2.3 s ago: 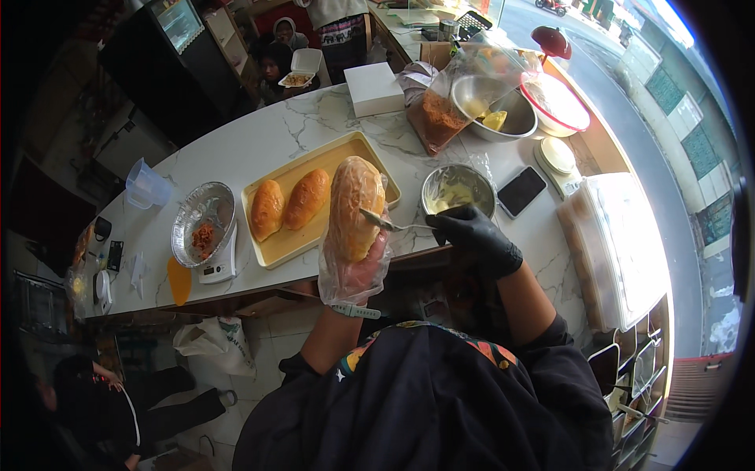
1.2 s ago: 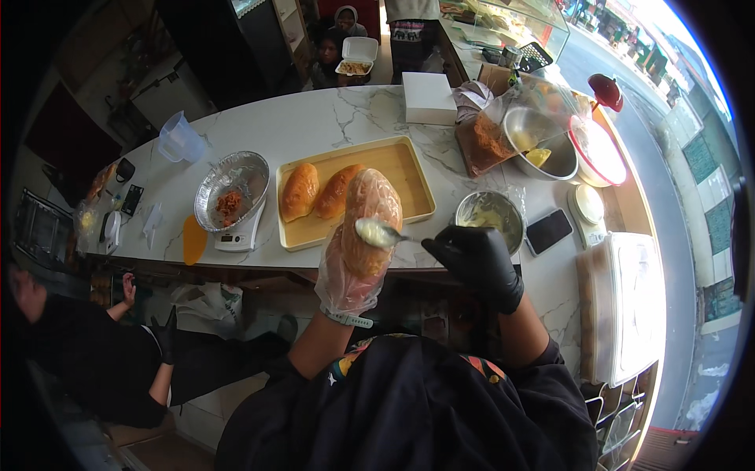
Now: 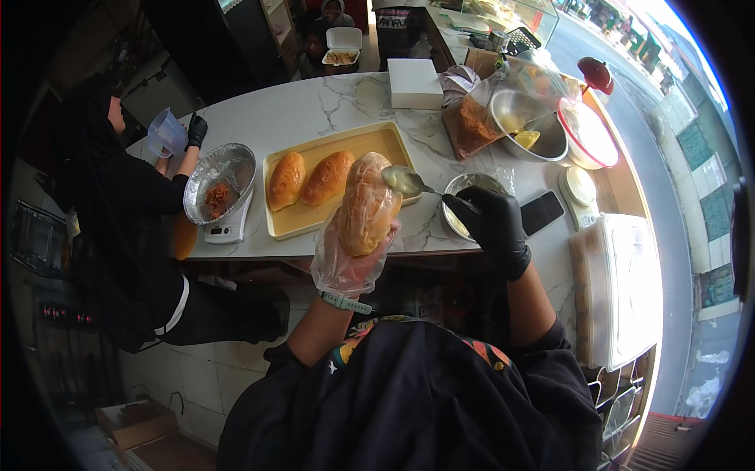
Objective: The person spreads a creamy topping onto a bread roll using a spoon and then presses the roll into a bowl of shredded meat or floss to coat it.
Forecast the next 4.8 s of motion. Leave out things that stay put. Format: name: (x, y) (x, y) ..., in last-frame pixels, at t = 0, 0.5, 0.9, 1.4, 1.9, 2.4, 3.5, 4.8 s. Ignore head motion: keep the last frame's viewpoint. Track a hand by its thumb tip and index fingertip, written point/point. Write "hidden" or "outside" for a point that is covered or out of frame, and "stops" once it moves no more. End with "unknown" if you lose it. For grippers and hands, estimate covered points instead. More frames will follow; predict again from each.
golden bread roll: (369, 204) (380, 211) (390, 217) (393, 219) (379, 215) (361, 208) (179, 258) (192, 252)
metal spoon: (425, 188) (438, 179) (435, 176) (408, 215) (428, 176) (490, 184) (361, 213) hidden
left hand: (336, 204)/(364, 190) (378, 209)/(388, 198) (358, 204)/(387, 194) (366, 209)/(394, 198) (352, 209)/(378, 197) (336, 205)/(358, 190) (164, 263)/(181, 240) (174, 258)/(189, 237)
right hand: (444, 203)/(453, 203) (460, 188)/(466, 190) (456, 187)/(466, 189) (436, 211)/(449, 208) (453, 180)/(458, 186) (503, 198)/(506, 203) (248, 190)/(240, 184) (229, 192)/(227, 190)

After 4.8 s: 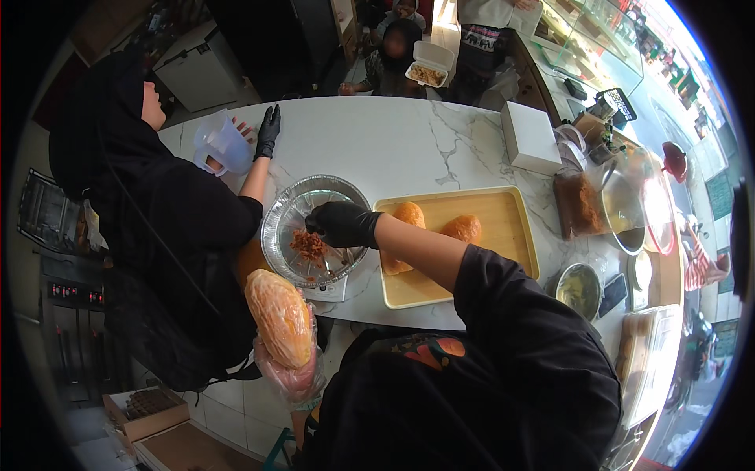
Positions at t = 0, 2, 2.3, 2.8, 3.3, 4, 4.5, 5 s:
golden bread roll: (281, 318) (266, 283) (269, 282) (267, 282) (269, 281) (270, 282) (271, 279) (279, 272)
left hand: (259, 327)/(272, 294) (243, 292)/(260, 274) (245, 287)/(262, 270) (245, 289)/(267, 268) (247, 290)/(268, 272) (248, 288)/(266, 268) (249, 282)/(267, 263) (253, 281)/(269, 260)
right hand: (319, 233)/(315, 229) (337, 241)/(328, 229) (342, 238)/(333, 233) (323, 250)/(313, 246) (315, 236)/(313, 232) (319, 236)/(318, 234) (324, 237)/(320, 234) (330, 226)/(324, 220)

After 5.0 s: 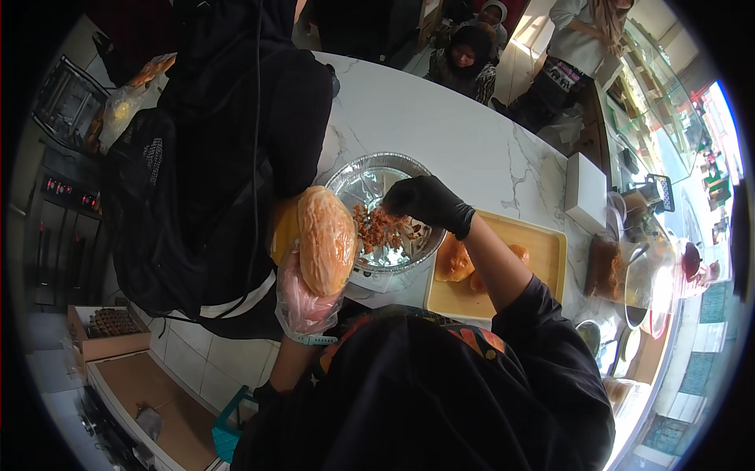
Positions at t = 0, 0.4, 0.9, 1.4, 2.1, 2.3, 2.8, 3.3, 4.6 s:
golden bread roll: (326, 240) (329, 237) (338, 229) (370, 211) stops
brown shredded meat floss: (379, 227) (373, 229) (390, 223) (374, 189) (370, 192) (368, 200) (368, 205) (373, 202) (371, 197)
left hand: (293, 241)/(317, 223) (298, 232)/(324, 216) (307, 226)/(331, 209) (340, 206)/(365, 194) (343, 211)/(368, 200) stops
right hand: (393, 208)/(387, 200) (375, 227)/(372, 219) (398, 206)/(390, 199) (382, 181)/(371, 175) (379, 176)/(365, 175) (376, 188)/(359, 184) (375, 193)/(352, 185) (397, 196)/(366, 192) (436, 204)/(382, 180)

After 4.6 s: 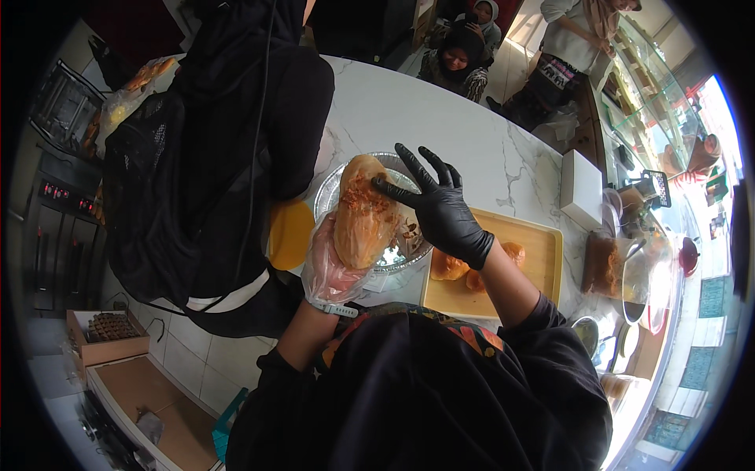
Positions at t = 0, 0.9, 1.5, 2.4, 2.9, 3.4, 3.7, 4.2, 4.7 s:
golden bread roll: (365, 212) (359, 225) (345, 216) (344, 217) (363, 198) (371, 197) (368, 196) (369, 195) (361, 186)
brown shredded meat floss: (366, 197) (384, 215) (396, 228) (395, 226) (357, 211) (365, 200) (369, 190) (372, 186) (363, 183)
left hand: (339, 207)/(366, 196) (329, 221)/(358, 204) (324, 212)/(352, 198) (316, 213)/(341, 197) (337, 192)/(360, 176) (344, 190)/(363, 176) (340, 191)/(361, 176) (346, 187)/(370, 172) (338, 182)/(364, 161)
right hand: (430, 203)/(376, 180) (365, 210)/(359, 164) (408, 180)/(389, 161) (396, 208)/(388, 201) (372, 203)/(356, 197) (379, 188)/(358, 181) (391, 187)/(371, 174) (408, 204)/(365, 185) (388, 228)/(361, 206)

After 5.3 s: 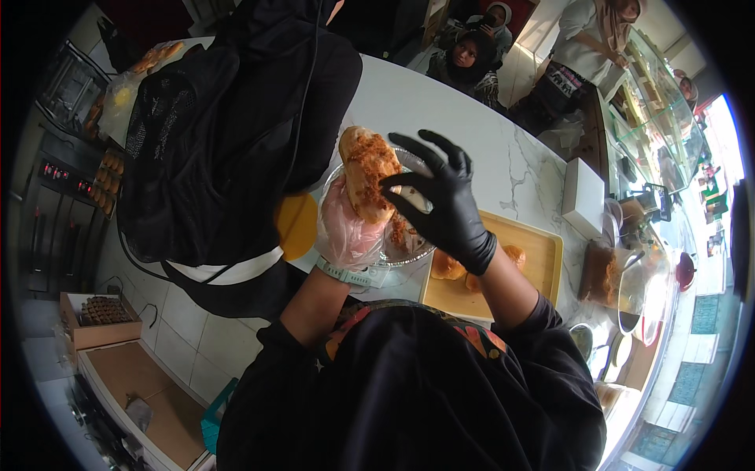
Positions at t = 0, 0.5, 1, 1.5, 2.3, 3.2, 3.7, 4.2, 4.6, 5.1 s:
golden bread roll: (369, 175) (373, 177) (372, 179) (347, 184) (363, 193) (371, 197) stops
brown shredded meat floss: (377, 175) (377, 171) (377, 172) (376, 229) (375, 190) (382, 170) (378, 189) stops
left hand: (345, 171)/(371, 152) (346, 173)/(374, 155) (343, 179)/(372, 161) (319, 185)/(342, 169) (338, 187)/(360, 171) (351, 190)/(374, 177) (346, 191)/(372, 177) (353, 194)/(381, 179) stops
right hand: (395, 196)/(391, 186) (419, 223)/(385, 187) (426, 209)/(406, 168) (393, 227)/(389, 223) (391, 185)/(381, 177) (404, 156)/(386, 146) (414, 165)/(396, 135) (416, 211)/(395, 157) (411, 227)/(382, 179) (408, 237)/(371, 201)

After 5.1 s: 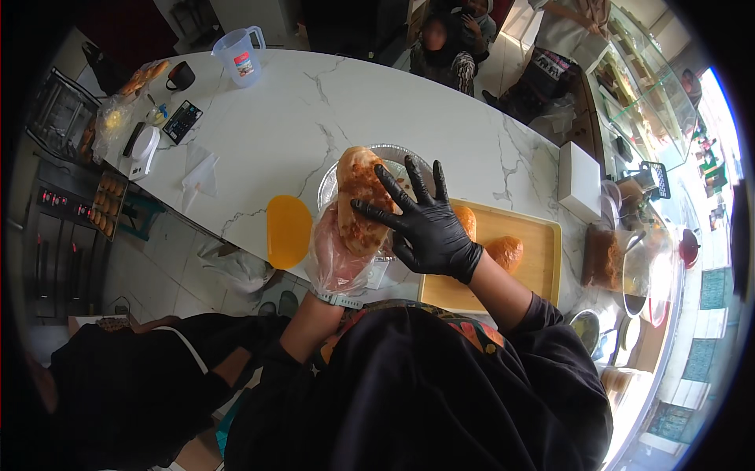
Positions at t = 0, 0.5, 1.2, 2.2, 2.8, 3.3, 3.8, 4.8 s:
golden bread roll: (363, 201) (328, 193) (341, 206) (368, 218) (368, 216) (361, 218) (362, 219) (368, 220)
brown shredded meat floss: (367, 194) (379, 223) (392, 219) (363, 175) (363, 175) (363, 210) (362, 209) (369, 209)
left hand: (339, 197)/(368, 176) (301, 194)/(324, 176) (312, 203)/(337, 187) (333, 212)/(357, 202) (338, 210)/(366, 200) (330, 215)/(358, 202) (336, 210)/(368, 198) (332, 220)/(357, 210)
right hand: (398, 237)/(358, 205) (394, 209)/(392, 175) (397, 204)/(386, 198) (373, 161)/(358, 160) (381, 154)/(357, 148) (399, 173)/(362, 156) (394, 199)/(350, 184) (410, 199)/(364, 171)

